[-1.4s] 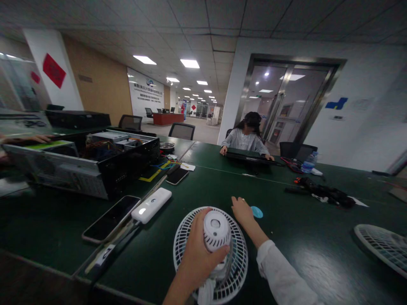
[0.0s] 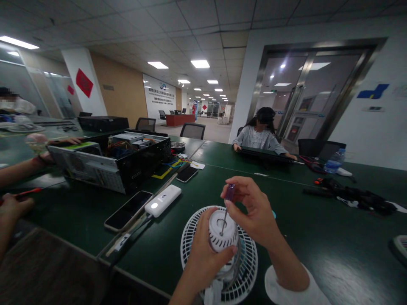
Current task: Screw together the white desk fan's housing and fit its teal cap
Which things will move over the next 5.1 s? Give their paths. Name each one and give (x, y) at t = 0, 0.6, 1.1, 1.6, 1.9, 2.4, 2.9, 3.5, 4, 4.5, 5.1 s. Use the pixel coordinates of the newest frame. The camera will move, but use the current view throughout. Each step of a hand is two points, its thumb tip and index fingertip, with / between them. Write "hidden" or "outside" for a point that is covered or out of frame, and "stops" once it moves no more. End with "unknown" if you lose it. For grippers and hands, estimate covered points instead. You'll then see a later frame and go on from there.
right hand: (227, 203)/(226, 184) (228, 203)/(226, 185) (229, 205)/(227, 195) (235, 201)/(236, 193) (230, 202)/(223, 195) (227, 199)/(224, 199) (224, 205)/(223, 199) (232, 205)/(220, 194) (229, 205)/(222, 194) (236, 206)/(220, 189) (231, 206)/(220, 191)

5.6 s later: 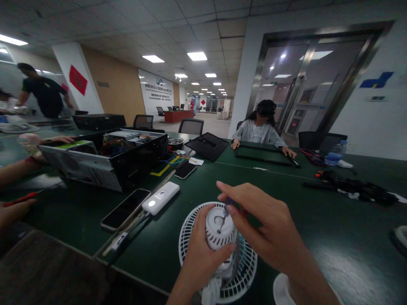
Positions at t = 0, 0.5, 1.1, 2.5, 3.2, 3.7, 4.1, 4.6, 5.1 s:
small purple-handled screwdriver: (226, 209) (225, 218) (226, 209) (227, 211) (227, 212) (226, 209) (226, 209) (228, 214) (224, 209)
right hand: (231, 206)/(213, 189) (225, 205)/(216, 195) (232, 203)/(216, 186) (226, 201)/(219, 192) (226, 202)/(219, 193) (231, 201)/(219, 185) (235, 202)/(216, 186) (223, 202)/(220, 193) (228, 201)/(217, 186)

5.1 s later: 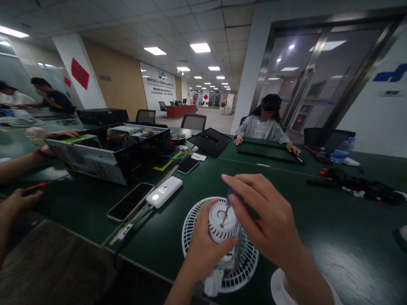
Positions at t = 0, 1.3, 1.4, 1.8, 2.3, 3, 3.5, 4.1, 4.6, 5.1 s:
right hand: (232, 196)/(222, 181) (226, 200)/(220, 186) (228, 200)/(219, 180) (232, 197)/(219, 176) (238, 202)/(216, 181) (231, 196)/(219, 181) (235, 197)/(219, 176) (227, 199)/(219, 185) (235, 199)/(222, 177) (233, 200)/(220, 186)

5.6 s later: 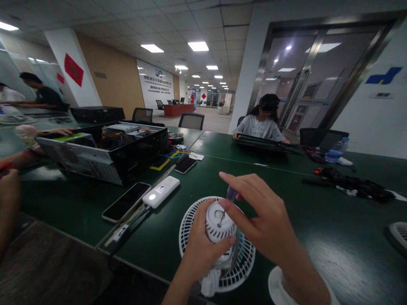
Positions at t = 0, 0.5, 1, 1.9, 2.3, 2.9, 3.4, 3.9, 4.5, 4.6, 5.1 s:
small purple-handled screwdriver: (229, 199) (227, 206) (230, 206) (231, 202) (232, 204) (228, 202) (227, 206) (230, 207) (228, 207) (235, 212) (230, 204)
right hand: (226, 198)/(219, 178) (233, 201)/(215, 178) (228, 200)/(217, 187) (228, 198)/(219, 180) (226, 197)/(221, 183) (234, 197)/(218, 174) (231, 199)/(216, 183) (228, 199)/(221, 187) (232, 198)/(217, 182) (227, 198)/(219, 188) (228, 197)/(218, 180)

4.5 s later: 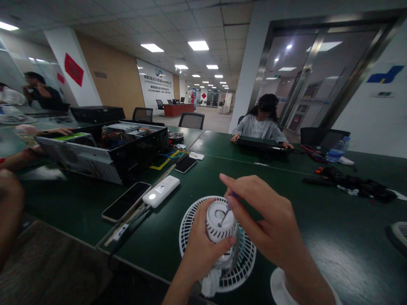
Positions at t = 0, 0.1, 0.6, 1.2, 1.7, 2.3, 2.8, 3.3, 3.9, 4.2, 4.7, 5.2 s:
small purple-handled screwdriver: (229, 206) (236, 211) (231, 203) (231, 203) (231, 206) (229, 203) (231, 201) (235, 196) (236, 195) (237, 195) (238, 195) (240, 200)
right hand: (233, 197)/(217, 180) (228, 197)/(220, 187) (229, 196)/(218, 179) (237, 195)/(217, 174) (228, 198)/(219, 185) (234, 198)/(219, 175) (234, 198)/(221, 174) (235, 187)/(230, 173) (238, 186)/(234, 171) (239, 185)/(233, 171) (240, 186)/(234, 171) (246, 195)/(231, 180)

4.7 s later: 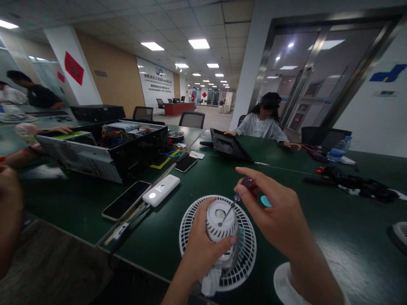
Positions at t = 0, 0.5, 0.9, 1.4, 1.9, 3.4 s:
small purple-handled screwdriver: (239, 195) (240, 199) (238, 207) (247, 182) (240, 193) hidden
round teal cap: (266, 201) (266, 201) (266, 201) (266, 201) (266, 201) (218, 214)
right hand: (241, 185)/(235, 170) (247, 195)/(231, 179) (247, 207)/(226, 193) (258, 180)/(248, 177) (233, 191)/(234, 188) (223, 211)/(214, 217)

